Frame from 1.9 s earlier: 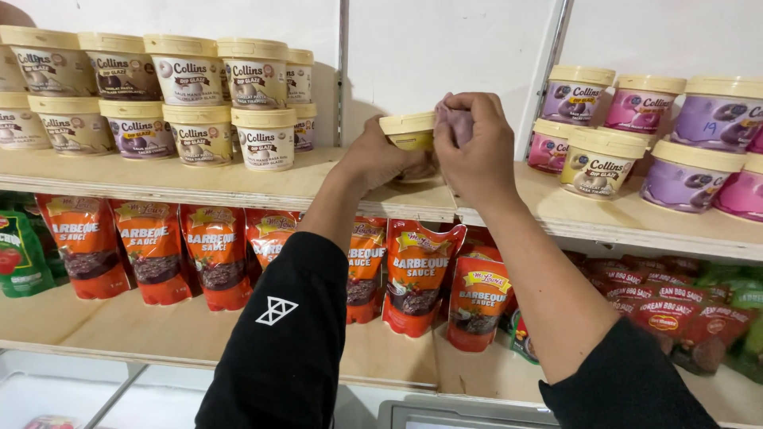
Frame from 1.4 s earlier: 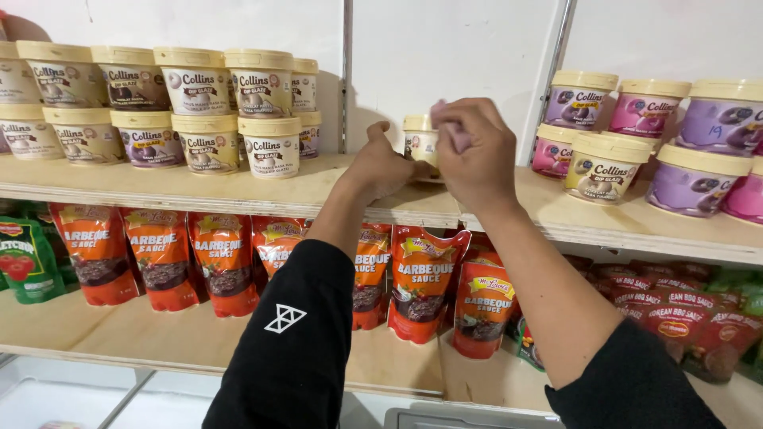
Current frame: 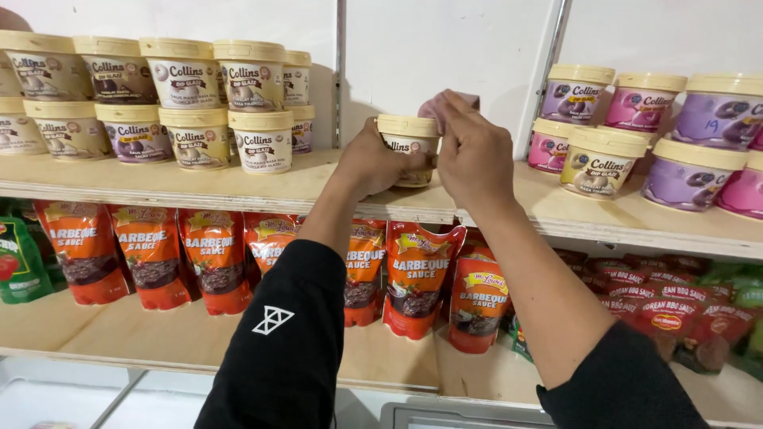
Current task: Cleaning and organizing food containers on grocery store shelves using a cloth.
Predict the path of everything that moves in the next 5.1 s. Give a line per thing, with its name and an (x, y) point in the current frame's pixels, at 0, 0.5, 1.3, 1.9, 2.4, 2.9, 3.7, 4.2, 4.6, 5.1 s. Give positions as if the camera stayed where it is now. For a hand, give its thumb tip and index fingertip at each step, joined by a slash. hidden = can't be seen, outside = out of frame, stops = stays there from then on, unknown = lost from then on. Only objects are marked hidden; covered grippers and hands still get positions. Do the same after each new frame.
pink cleaning cloth: (446, 108) (435, 96) (436, 93) (462, 74) (433, 81) (401, 122) (421, 120) (410, 167) (428, 174) (428, 171)
yellow Collins glaze tub: (408, 149) (406, 145) (399, 124) (395, 119) (399, 121) (379, 133) (393, 138) (388, 127) (399, 127) (449, 115)
left hand: (426, 161)/(401, 134) (431, 162)/(390, 131) (429, 125)/(384, 109) (421, 144)/(367, 91) (428, 121)/(367, 82) (381, 94)/(391, 120) (415, 134)/(403, 139) (417, 121)/(378, 125) (434, 128)/(368, 109) (422, 159)/(426, 158)
right hand: (440, 129)/(420, 106) (433, 118)/(414, 97) (433, 134)/(424, 101) (464, 108)/(459, 83) (449, 113)/(453, 69) (404, 144)/(405, 133) (430, 118)/(437, 109) (421, 155)/(417, 163) (435, 138)/(452, 102) (433, 116)/(477, 86)

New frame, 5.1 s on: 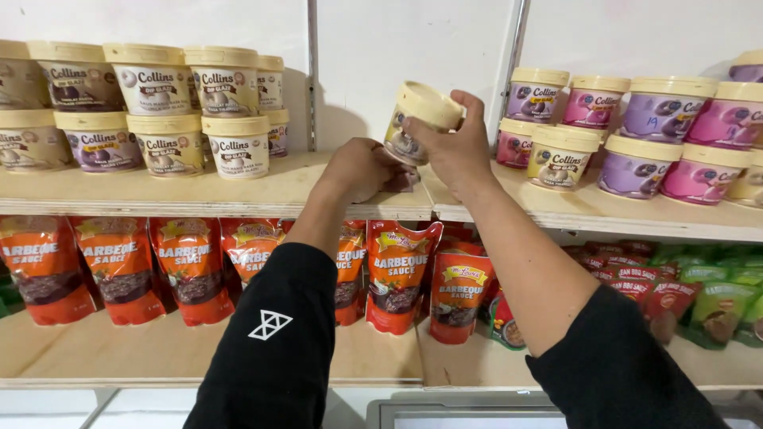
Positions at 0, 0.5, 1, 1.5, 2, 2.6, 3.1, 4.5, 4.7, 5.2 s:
pink cleaning cloth: (403, 178) (403, 171) (403, 175) (401, 178) (402, 177) (402, 178) (402, 177) (498, 192) (511, 187) (525, 179)
yellow Collins glaze tub: (421, 124) (511, 110) (579, 97) (587, 102) stops
yellow Collins glaze tub: (560, 156) (560, 156) (560, 156) (560, 156) (560, 156) (560, 156) (560, 156) (580, 165) (585, 162) (576, 162)
left hand: (397, 166)/(401, 165) (398, 168)/(386, 168) (401, 172)/(382, 178) (394, 176)/(376, 178) (395, 179)/(379, 183) (399, 182)/(378, 185) (397, 182)/(377, 185) (554, 133)/(520, 158) (585, 136)/(532, 138) (592, 134)/(553, 134)
right hand: (406, 126)/(445, 97) (502, 110)/(535, 74) (574, 97)/(612, 56) (562, 122)/(641, 77) (568, 121)/(596, 123) (560, 127)/(585, 124) (623, 120)/(593, 127) (555, 191)/(562, 158) stops

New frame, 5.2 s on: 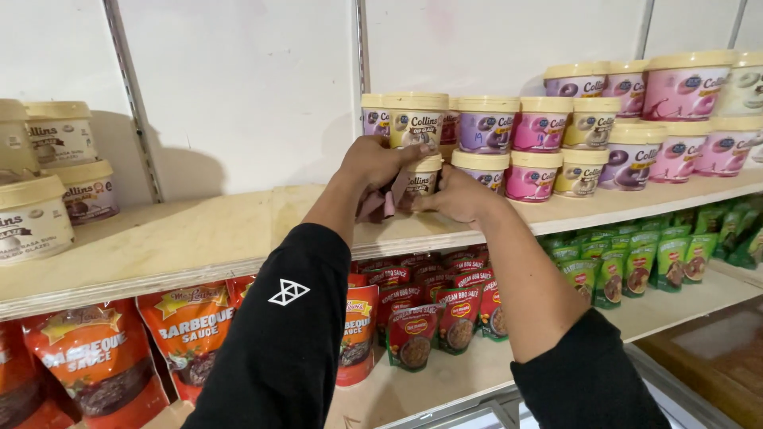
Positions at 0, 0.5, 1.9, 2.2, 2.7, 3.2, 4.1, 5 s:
pink cleaning cloth: (384, 200) (393, 202) (383, 204) (358, 205) (287, 207) (266, 223) (123, 154) (90, 171)
yellow Collins glaze tub: (10, 139) (10, 139) (10, 139) (10, 139) (10, 139) outside (155, 195) (137, 192)
left hand: (427, 152)/(400, 154) (432, 151)/(399, 157) (374, 149)/(345, 162) (349, 176)/(357, 186) (141, 165)/(119, 132) (17, 170)/outside (192, 238)/(156, 169) (140, 180)/(166, 164)
right hand: (413, 207)/(414, 177) (417, 198)/(417, 184) (439, 188)/(460, 159) (356, 207)/(353, 156) (268, 211)/(277, 204) (251, 232)/(263, 214) (92, 170)/(117, 168) (80, 212)/(58, 169)

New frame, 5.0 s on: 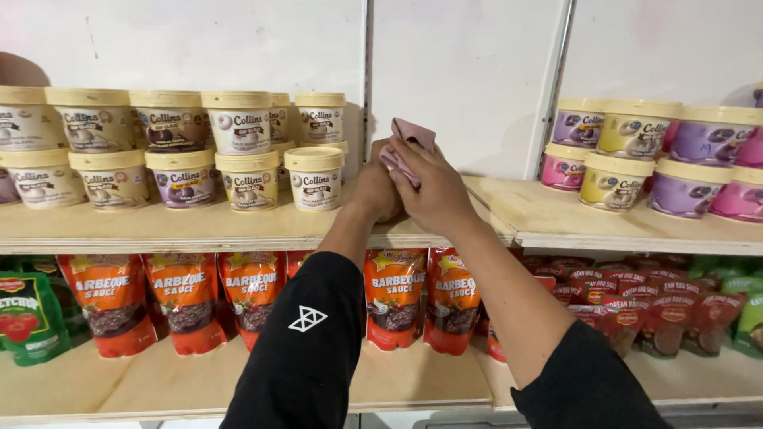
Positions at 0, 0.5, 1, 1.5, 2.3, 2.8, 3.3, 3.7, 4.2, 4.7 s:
pink cleaning cloth: (408, 145) (413, 147) (431, 155) (444, 147) hidden hidden (416, 144) (438, 187) (444, 162) (433, 183)
yellow Collins glaze tub: (395, 164) (393, 161) (406, 162) (410, 169) (415, 178) (419, 178) (414, 176) (398, 169) (405, 179) (397, 178)
left hand: (407, 155)/(411, 145) (417, 182)/(377, 136) (421, 199)/(383, 137) (428, 191)/(398, 154) (431, 185)/(399, 169) (433, 188)/(420, 179) (429, 186)/(401, 175) (415, 173)/(405, 166) (421, 189)/(389, 155) (420, 187)/(369, 154)
right hand: (392, 174)/(391, 142) (396, 176)/(396, 156) (423, 146)/(424, 130) (446, 139)/(446, 131) (444, 135)/(432, 163) (451, 136)/(427, 146) (448, 146)/(441, 177) (443, 159)/(436, 171) (429, 174)/(432, 169) (434, 164)/(434, 171)

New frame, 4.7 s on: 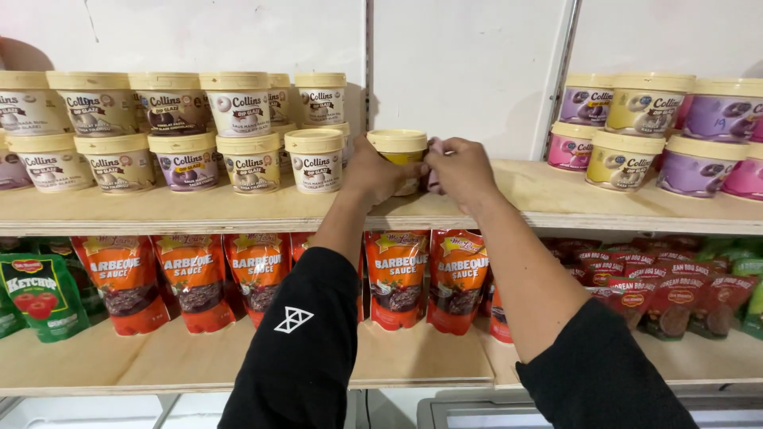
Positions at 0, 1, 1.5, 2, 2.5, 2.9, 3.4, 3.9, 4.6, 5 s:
pink cleaning cloth: (434, 164) (434, 163) (440, 178) (436, 182) (425, 196) (425, 196) (414, 168) (419, 178) (480, 173) (479, 170)
yellow Collins glaze tub: (397, 161) (400, 164) (407, 158) (402, 161) (421, 137) (435, 139) (485, 132) (518, 157) (540, 151) (536, 146)
left hand: (422, 171)/(370, 137) (421, 168)/(408, 146) (421, 176)/(397, 154) (420, 170)/(402, 161) (438, 153)/(390, 127) (440, 177)/(400, 128) (411, 169)/(396, 185) (402, 183)/(397, 163) (464, 185)/(455, 192) (465, 181)/(455, 180)
right hand: (436, 147)/(436, 154) (428, 160)/(436, 171) (440, 152)/(446, 165) (443, 150)/(449, 164) (409, 173)/(430, 136) (414, 150)/(431, 147) (455, 153)/(515, 130) (523, 161)/(527, 128) (526, 157)/(542, 133) (538, 146)/(546, 126)

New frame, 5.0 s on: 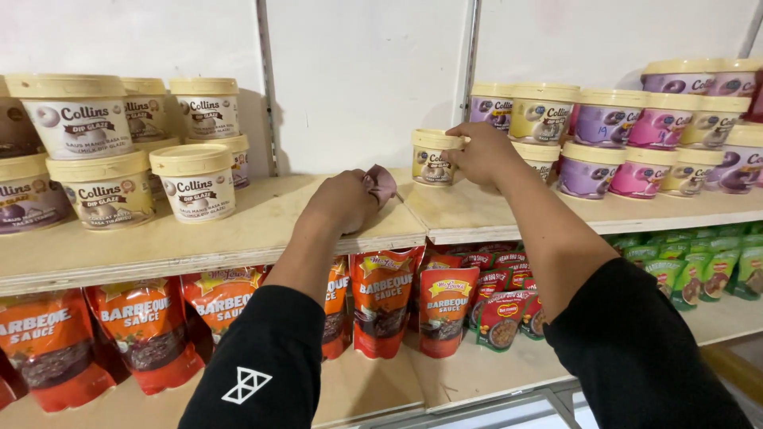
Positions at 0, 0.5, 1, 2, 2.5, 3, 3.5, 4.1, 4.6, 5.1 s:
pink cleaning cloth: (380, 185) (380, 184) (379, 182) (379, 179) (377, 178) (362, 164) (350, 171) (335, 180) (362, 173) (354, 110)
white Collins glaze tub: (195, 182) (195, 182) (195, 182) (195, 182) (195, 182) (195, 182) (195, 182) (195, 182) (261, 150) (320, 161)
left hand: (372, 194)/(364, 192) (369, 196)/(365, 198) (372, 191)/(361, 191) (371, 188)/(361, 188) (370, 189)/(361, 186) (368, 176)/(346, 163) (337, 157)/(321, 160) (259, 155)/(218, 106) (280, 181)/(212, 121) (336, 195)/(284, 122)
right hand: (443, 155)/(450, 135) (444, 150)/(448, 136) (443, 147)/(444, 138) (445, 143)/(452, 131) (457, 141)/(453, 127) (424, 150)/(420, 123) (350, 199)/(334, 154) (341, 186)/(351, 193) (351, 184)/(366, 164) (348, 125)/(370, 116)

